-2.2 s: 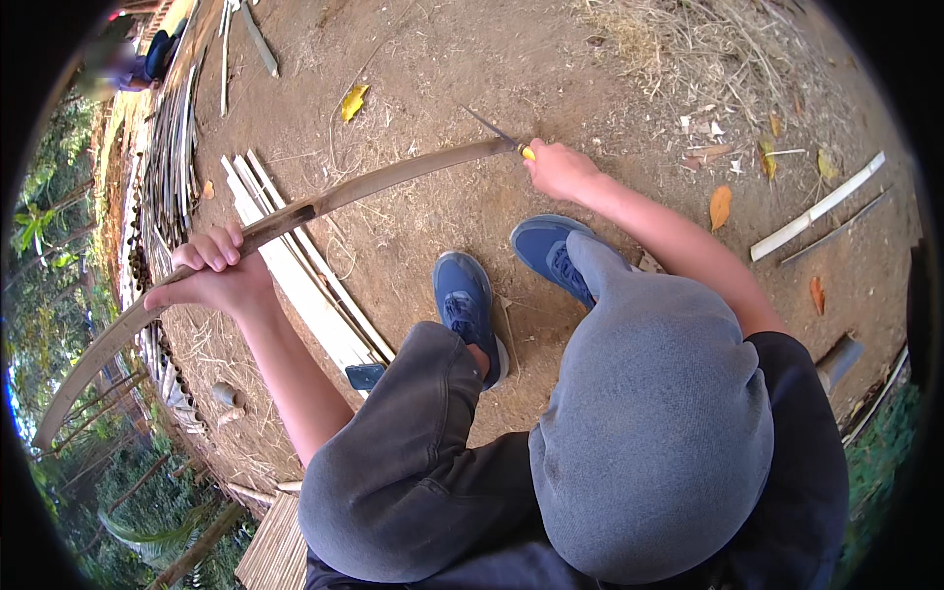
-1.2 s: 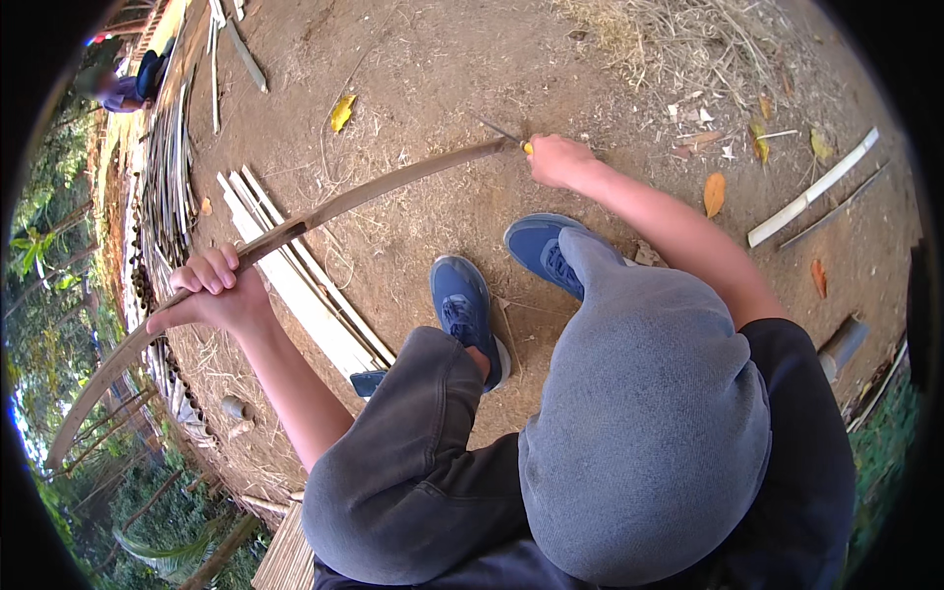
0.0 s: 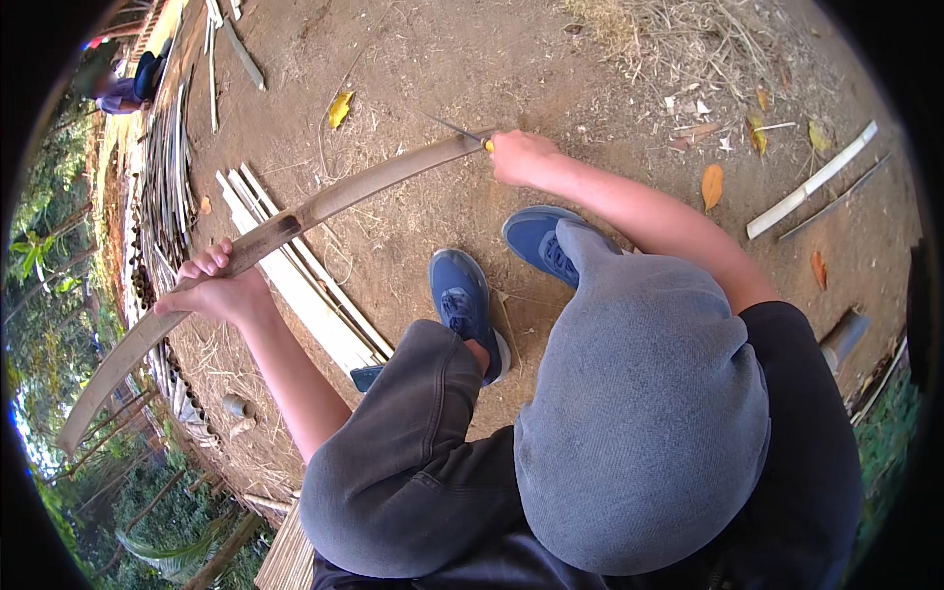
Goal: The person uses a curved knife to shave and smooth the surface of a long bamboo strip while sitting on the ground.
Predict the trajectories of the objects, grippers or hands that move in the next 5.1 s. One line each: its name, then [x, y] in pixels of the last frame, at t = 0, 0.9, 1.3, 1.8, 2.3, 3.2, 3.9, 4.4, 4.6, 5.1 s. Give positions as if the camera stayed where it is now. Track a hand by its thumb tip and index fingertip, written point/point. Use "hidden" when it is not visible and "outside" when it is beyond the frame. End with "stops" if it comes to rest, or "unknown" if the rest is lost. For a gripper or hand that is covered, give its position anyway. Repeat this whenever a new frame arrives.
long brown bamboo strip: [263, 240] [260, 233] [264, 237] [262, 241] [260, 247] [258, 237] [268, 218] [272, 221] [267, 221] [226, 257]
yellow-handled knife: [475, 137] [496, 125] [478, 134] [489, 135] [460, 144] [446, 132] [419, 122] [380, 158] [369, 157] [418, 132]
left hand: [158, 330]/[198, 278] [159, 331]/[197, 279] [162, 330]/[199, 280] [160, 330]/[200, 279] [160, 334]/[199, 281] [156, 334]/[194, 270] [169, 341]/[217, 261] [168, 343]/[222, 257] [168, 340]/[220, 255] [170, 325]/[231, 242]
right hand: [506, 162]/[507, 157] [523, 155]/[524, 150] [516, 151]/[518, 148] [526, 153]/[530, 150] [482, 160]/[490, 156] [460, 141]/[482, 149] [442, 129]/[458, 145] [398, 167]/[437, 164] [384, 167]/[424, 162] [428, 145]/[463, 141]

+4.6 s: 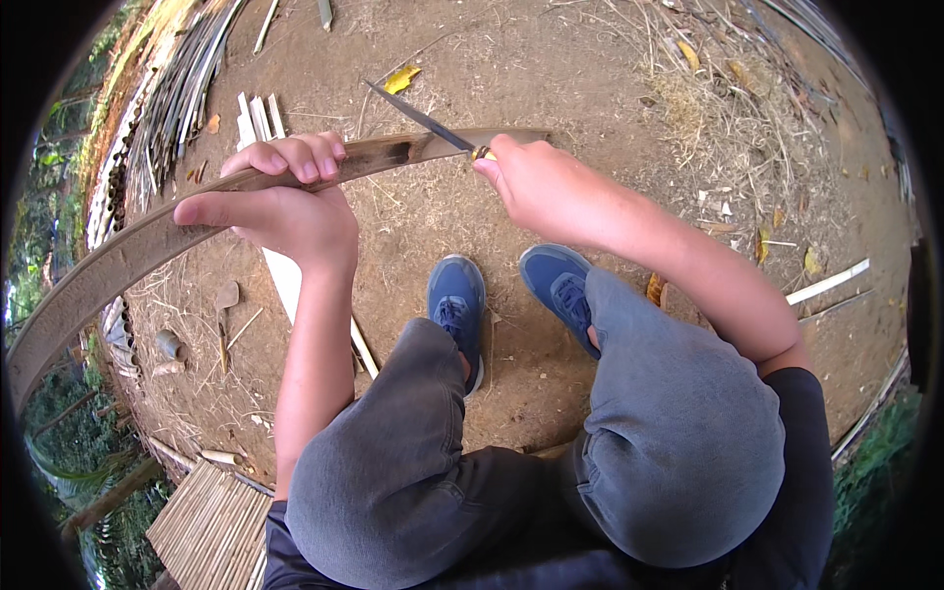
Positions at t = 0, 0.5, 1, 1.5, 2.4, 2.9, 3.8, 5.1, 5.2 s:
long brown bamboo strip: [357, 158] [300, 174] [284, 182] [292, 181] [296, 174] [295, 171] [292, 176] [335, 160] [333, 162]
yellow-handled knife: [463, 145] [474, 149] [436, 165] [433, 162] [442, 152] [448, 156] [407, 146] [508, 136] [499, 138]
left hand: [169, 246]/[277, 169] [184, 226]/[302, 160] [182, 213]/[283, 150] [185, 211]/[276, 155] [182, 214]/[284, 152] [186, 215]/[286, 160] [179, 225]/[276, 175] [168, 241]/[254, 174] [169, 242]/[250, 177]
right hand: [479, 162]/[508, 174] [519, 160]/[544, 170] [497, 157]/[528, 163] [489, 150]/[520, 158] [498, 149]/[525, 158] [509, 165]/[534, 171] [472, 156]/[500, 159] [505, 156]/[522, 163] [503, 158]/[519, 163]

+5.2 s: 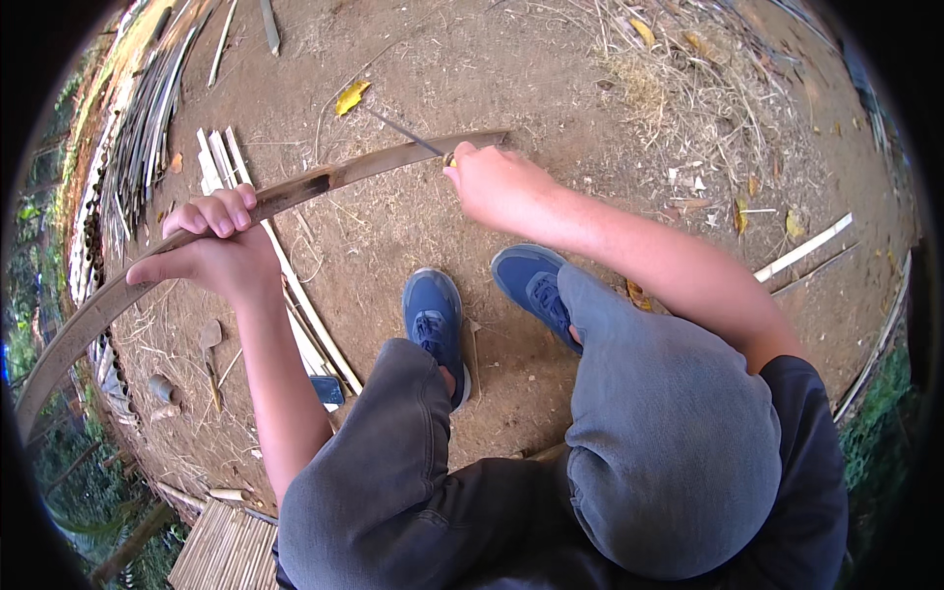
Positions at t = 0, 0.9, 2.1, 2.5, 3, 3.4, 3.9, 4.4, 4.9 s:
long brown bamboo strip: [279, 196] [274, 202] [277, 186] [226, 213] [279, 198] [282, 195] [283, 186] [221, 215] [227, 216]
yellow-handled knife: [434, 149] [438, 153] [536, 138] [536, 130] [522, 126] [522, 126] [522, 126] [522, 126] [535, 139]
left hand: [134, 302]/[200, 226] [135, 298]/[214, 227] [133, 266]/[218, 192] [144, 260]/[223, 198] [149, 262]/[222, 200] [156, 258]/[230, 197] stops
right hand: [457, 164]/[474, 166] [471, 158]/[493, 159] [556, 153]/[565, 150] [545, 154]/[559, 143] [473, 160]/[466, 125] [455, 152]/[450, 132] [467, 139]/[461, 126] [536, 166]/[554, 130] [556, 176]/[578, 154]

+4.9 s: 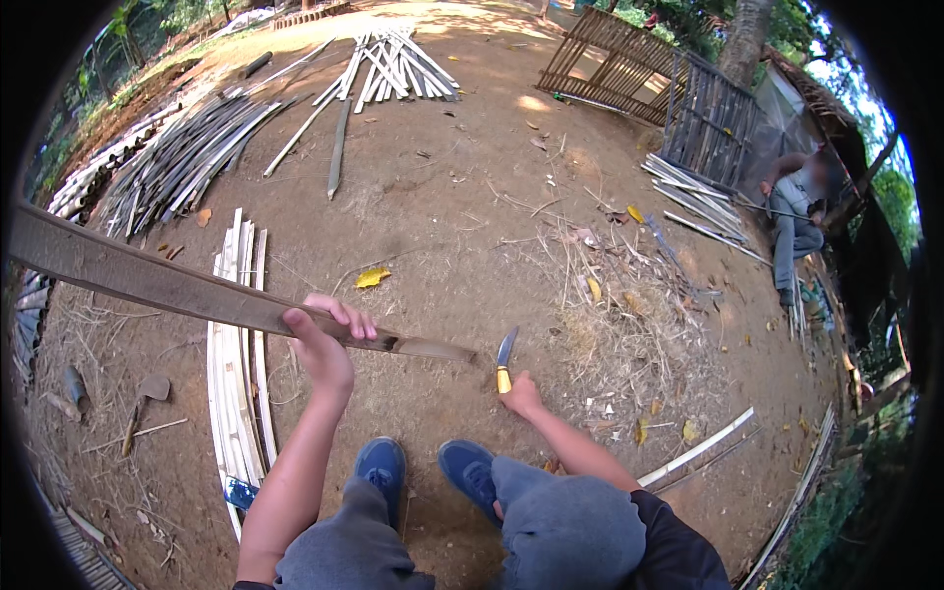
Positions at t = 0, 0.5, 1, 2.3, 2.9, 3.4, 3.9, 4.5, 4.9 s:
long brown bamboo strip: [336, 330] [353, 309] [313, 334] [314, 323] [359, 346] [352, 343] [344, 335] stops
yellow-handled knife: [503, 364] [522, 359] [504, 354] [448, 368] [488, 338] [482, 361] [454, 364] [433, 368] [446, 367]
left hand: [280, 316]/[337, 318] [316, 278]/[337, 279] [230, 274]/[251, 306] [292, 260]/[304, 308] [322, 307]/[339, 336] [308, 312]/[332, 326] [313, 300]/[329, 313] [313, 301]/[333, 317] [314, 291]/[335, 312]
right hand: [501, 394]/[520, 380] [517, 381]/[529, 371] [503, 380]/[505, 374] [464, 382]/[474, 382] [486, 361]/[492, 362] [472, 385]/[480, 378] [474, 379]/[483, 375] [472, 377]/[483, 369] [479, 375]/[488, 365]

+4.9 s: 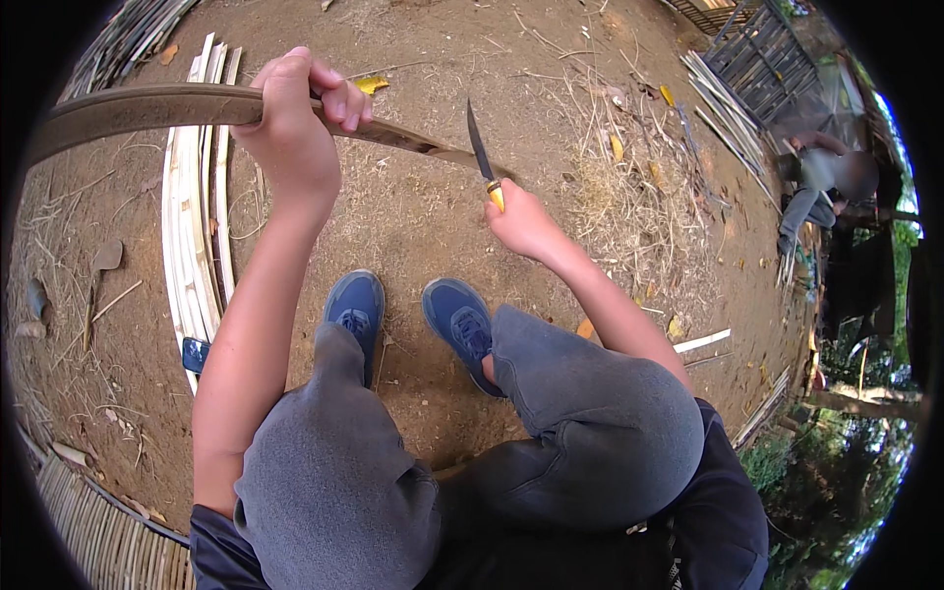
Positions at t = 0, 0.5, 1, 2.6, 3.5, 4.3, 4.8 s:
long brown bamboo strip: [327, 119] [317, 118] [327, 125] [343, 131] [332, 136] [337, 130] [347, 127]
yellow-handled knife: [488, 176] [489, 173] [480, 178] [474, 186] [479, 180] [491, 183] [467, 176]
left hand: [302, 54]/[329, 85] [272, 61]/[295, 84] [258, 73]/[284, 95] [239, 80]/[268, 95] [238, 82]/[259, 94] [238, 80]/[260, 91] [248, 75]/[272, 87]
right hand: [491, 204]/[502, 196] [495, 202]/[503, 198] [486, 207]/[493, 201] [486, 215]/[484, 197] [488, 211]/[491, 199] [490, 212]/[495, 200] [475, 203]/[481, 197]

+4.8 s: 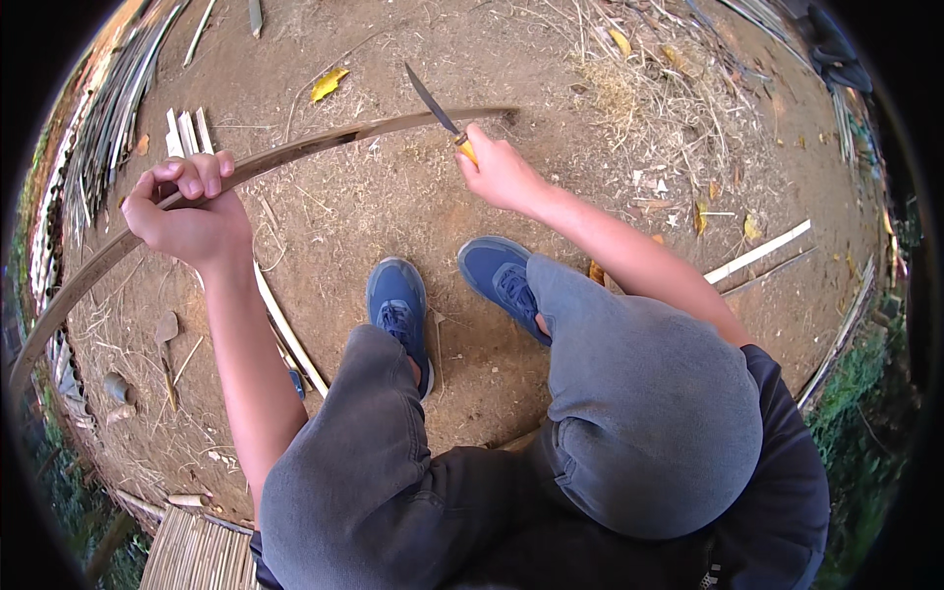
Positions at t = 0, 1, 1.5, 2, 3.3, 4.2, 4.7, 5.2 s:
yellow-handled knife: [453, 130] [428, 125] [439, 126] [483, 120] [510, 113] [516, 117] [499, 111] [502, 114]
right hand: [472, 155]/[478, 145] [456, 138]/[464, 146] [467, 134]/[469, 128] [496, 134]/[498, 135] [515, 124]/[520, 130] [523, 128]/[528, 128] [509, 124]/[513, 125] [497, 131]/[503, 130]

